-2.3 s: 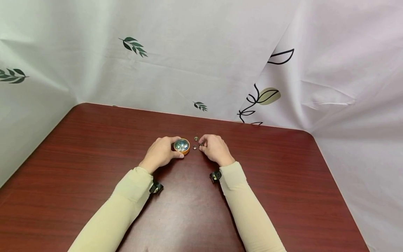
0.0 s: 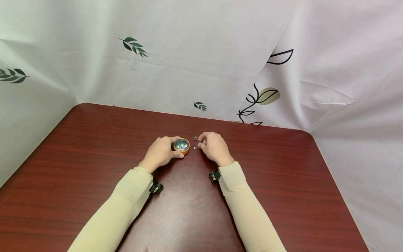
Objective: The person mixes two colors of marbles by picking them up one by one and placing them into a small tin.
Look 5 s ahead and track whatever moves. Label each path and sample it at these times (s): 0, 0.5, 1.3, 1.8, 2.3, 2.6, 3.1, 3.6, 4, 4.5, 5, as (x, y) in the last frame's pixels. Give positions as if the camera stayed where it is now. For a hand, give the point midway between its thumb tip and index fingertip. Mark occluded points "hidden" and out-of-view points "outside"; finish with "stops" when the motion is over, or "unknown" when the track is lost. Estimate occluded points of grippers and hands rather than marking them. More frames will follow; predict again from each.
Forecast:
small glass marble: (199, 142) (198, 141) (196, 141) (194, 141) (191, 142) (189, 143) (187, 146) (186, 147) (186, 148) (186, 148) hidden
right hand: (195, 144) (194, 143) (191, 142) (189, 143) (186, 145) (185, 146) (183, 148) (182, 149) (181, 150) (181, 149) (183, 148)

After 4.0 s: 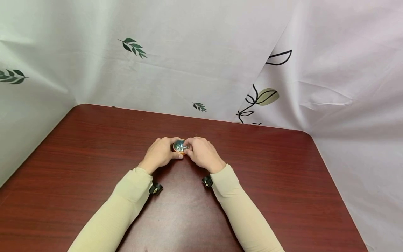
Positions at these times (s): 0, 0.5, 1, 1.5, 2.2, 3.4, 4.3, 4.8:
right hand: (180, 150) (181, 149) (183, 148) (191, 148) stops

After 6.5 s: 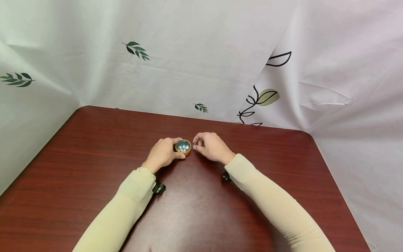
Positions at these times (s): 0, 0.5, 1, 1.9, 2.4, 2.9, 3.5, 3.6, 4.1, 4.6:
small glass marble: (194, 144) (191, 145) (187, 144) (185, 146) (185, 147) hidden hidden hidden hidden hidden
right hand: (190, 146) (187, 147) (183, 147) (180, 148) (180, 148) (183, 146) (188, 143) (188, 142) (190, 142) (193, 141)

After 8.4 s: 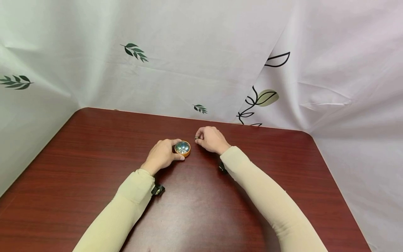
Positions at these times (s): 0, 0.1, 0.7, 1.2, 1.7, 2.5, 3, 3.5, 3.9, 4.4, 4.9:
small greenish glass marble: (196, 139) (196, 139) (195, 139) (195, 139) (193, 139) (191, 140) (190, 139) (189, 140) (188, 141) (187, 143) (186, 144)
right hand: (193, 140) (193, 140) (192, 141) (191, 141) (190, 141) (188, 141) (186, 142) (185, 143) (184, 144) stops

